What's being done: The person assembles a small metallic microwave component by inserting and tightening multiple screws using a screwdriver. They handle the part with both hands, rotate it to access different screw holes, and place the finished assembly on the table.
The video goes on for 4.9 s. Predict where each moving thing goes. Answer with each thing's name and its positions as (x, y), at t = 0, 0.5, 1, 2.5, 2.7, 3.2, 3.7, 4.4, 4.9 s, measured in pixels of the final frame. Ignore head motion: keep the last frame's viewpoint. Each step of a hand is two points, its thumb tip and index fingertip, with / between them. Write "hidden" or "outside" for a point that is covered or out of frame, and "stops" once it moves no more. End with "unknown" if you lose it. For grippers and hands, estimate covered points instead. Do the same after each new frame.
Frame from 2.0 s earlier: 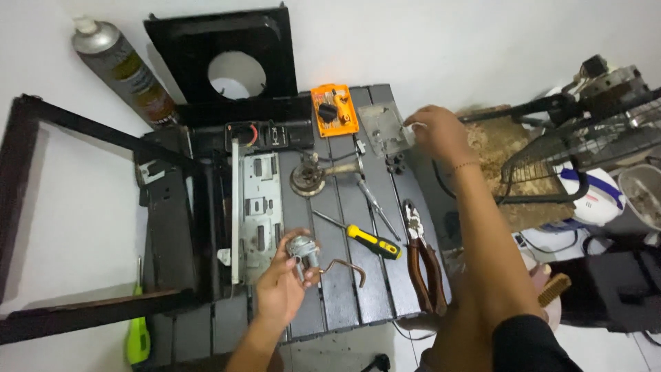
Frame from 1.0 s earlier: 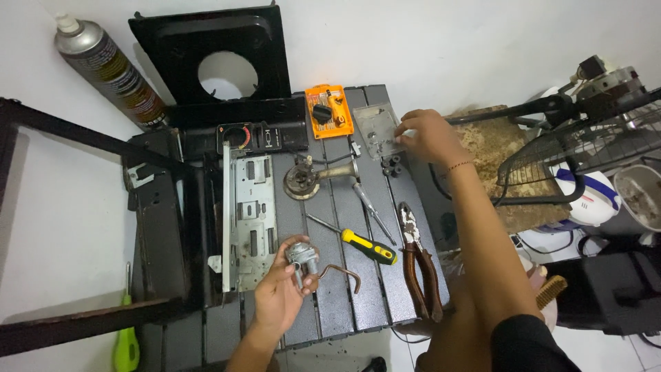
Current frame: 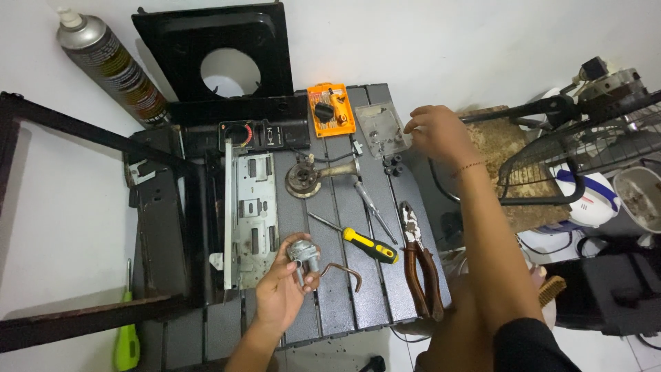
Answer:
silver gas valve with bent copper tube: (304, 254) (303, 253) (304, 254) (304, 254) (304, 253) (303, 252) (303, 251) (304, 240) (302, 238)
tiny metal valve insert: hidden hidden hidden hidden hidden (400, 139) (402, 130) (370, 146) (302, 246)
left hand: (295, 265)/(307, 241) (297, 266)/(307, 241) (296, 264)/(308, 241) (296, 265)/(308, 240) (297, 265)/(308, 241) (297, 265)/(307, 240) (297, 264)/(307, 239) (294, 248)/(304, 224) (287, 239)/(302, 221)
right hand: (417, 131)/(406, 136) (417, 142)/(401, 149) (409, 145)/(401, 148) (393, 142)/(413, 143) (395, 143)/(413, 143) (406, 140)/(415, 144) (408, 121)/(400, 136) (370, 144)/(367, 151) (306, 251)/(302, 248)

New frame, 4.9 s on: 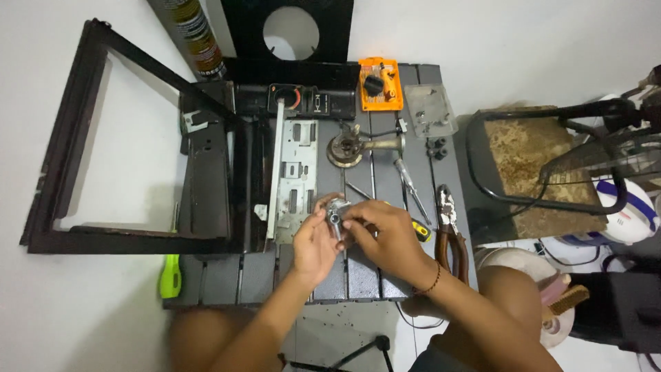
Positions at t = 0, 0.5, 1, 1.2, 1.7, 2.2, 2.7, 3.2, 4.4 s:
clear-handled tester screwdriver: (410, 186) (410, 186) (410, 186) (410, 186) (410, 186) (410, 186) (410, 186) (410, 186) (417, 208)
right hand: (344, 224)/(341, 220) (348, 226)/(345, 213) (353, 225)/(349, 220) (351, 227)/(346, 218) (360, 221)/(354, 221) (364, 220)/(357, 220) (368, 216)/(361, 216) (394, 223)/(397, 214) (399, 221)/(409, 206)

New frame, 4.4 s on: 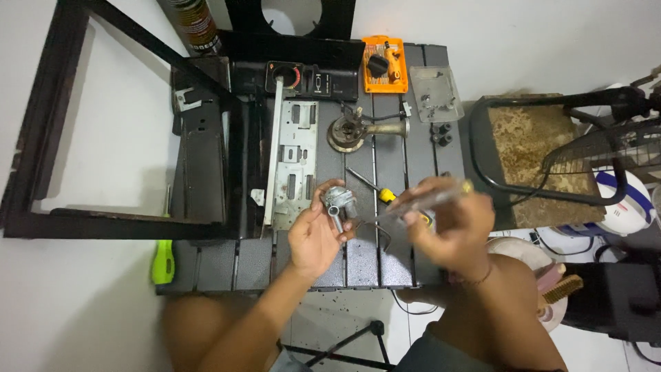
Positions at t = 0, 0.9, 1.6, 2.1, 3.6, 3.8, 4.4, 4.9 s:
silver gas valve with bent copper tube: (339, 200) (345, 205) stops
clear-handled tester screwdriver: (426, 200) (385, 222) (393, 222) (435, 149) (426, 181) stops
small brass valve pin: hidden hidden hidden hidden hidden (451, 110) (465, 103) (463, 96)
left hand: (320, 207)/(338, 183) (328, 208)/(344, 184) (326, 207)/(345, 185) (321, 210)/(344, 188) (329, 215)/(350, 199) stops
right hand: (406, 213)/(417, 197) (364, 221)/(370, 215) (369, 219)/(375, 214) (424, 171)/(433, 166) (453, 111)/(453, 108) (453, 112)/(453, 111) (467, 98)/(464, 96) (467, 97)/(466, 102)

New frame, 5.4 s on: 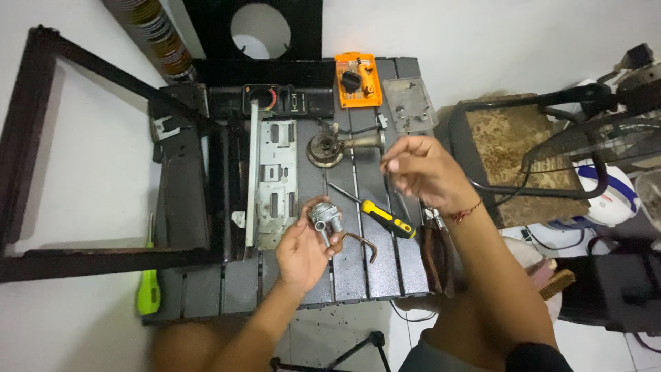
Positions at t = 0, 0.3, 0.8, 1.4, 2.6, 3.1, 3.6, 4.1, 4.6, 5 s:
small brass valve pin: (383, 168) (334, 207) (318, 216) (323, 222) (317, 220) (315, 218) (316, 220) (315, 219) hidden hidden
left hand: (305, 221)/(325, 200) (304, 218)/(320, 198) (306, 218)/(315, 196) (300, 220)/(315, 198) (273, 220)/(313, 194) (273, 219)/(315, 196) (268, 220)/(313, 195) (271, 219)/(314, 197) (313, 218)/(314, 196) (307, 219)/(320, 196)
right hand: (390, 163)/(385, 157) (341, 213)/(336, 203) (321, 223)/(317, 224) (322, 226)/(319, 228) (324, 225)/(316, 225) (327, 225)/(317, 220) (326, 227)/(319, 226) (328, 227)/(321, 225) (436, 128)/(438, 121) (432, 111)/(431, 104)

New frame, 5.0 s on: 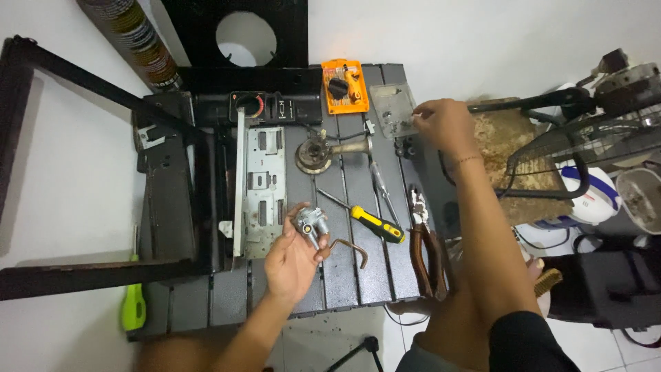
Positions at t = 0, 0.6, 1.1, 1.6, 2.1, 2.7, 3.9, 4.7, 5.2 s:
small silver threaded cap: (415, 117) (389, 142) (362, 169) (346, 201) (341, 216) (319, 228) (319, 223) (324, 221) (324, 220)
left hand: (294, 232)/(306, 207) (288, 228)/(303, 205) (291, 229)/(309, 205) (303, 233)/(311, 206) (305, 231)/(311, 208) (306, 232)/(315, 207) (318, 231)/(315, 205) stops
right hand: (416, 119)/(415, 113) (424, 105)/(427, 102) (363, 172)/(367, 161) (353, 196)/(346, 198) (343, 222)/(331, 209) (322, 232)/(314, 219) (326, 230)/(316, 222) (323, 228)/(323, 221) (329, 229)/(323, 216)

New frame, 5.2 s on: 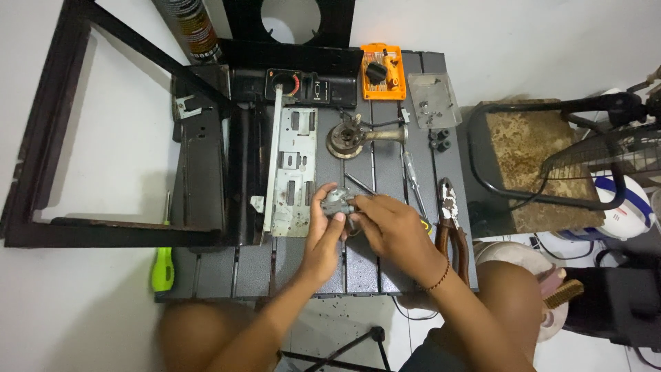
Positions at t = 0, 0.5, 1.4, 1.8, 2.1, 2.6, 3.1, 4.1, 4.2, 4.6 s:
silver gas valve with bent copper tube: (337, 203) (339, 202) (339, 204) (339, 203) (336, 202) (341, 204) (343, 208) (345, 210) (346, 211) (351, 211)
left hand: (339, 218)/(335, 191) (341, 217)/(340, 191) (343, 217)/(339, 189) (343, 216)/(338, 187) (340, 216)/(335, 188) (345, 215)/(343, 187) (344, 219)/(337, 186) (347, 225)/(342, 193) stops
right hand: (355, 217)/(350, 204) (358, 210)/(348, 205) (356, 212)/(357, 206) (355, 215)/(354, 208) (354, 210)/(353, 206) (357, 214)/(364, 217) (361, 207)/(365, 233) stops

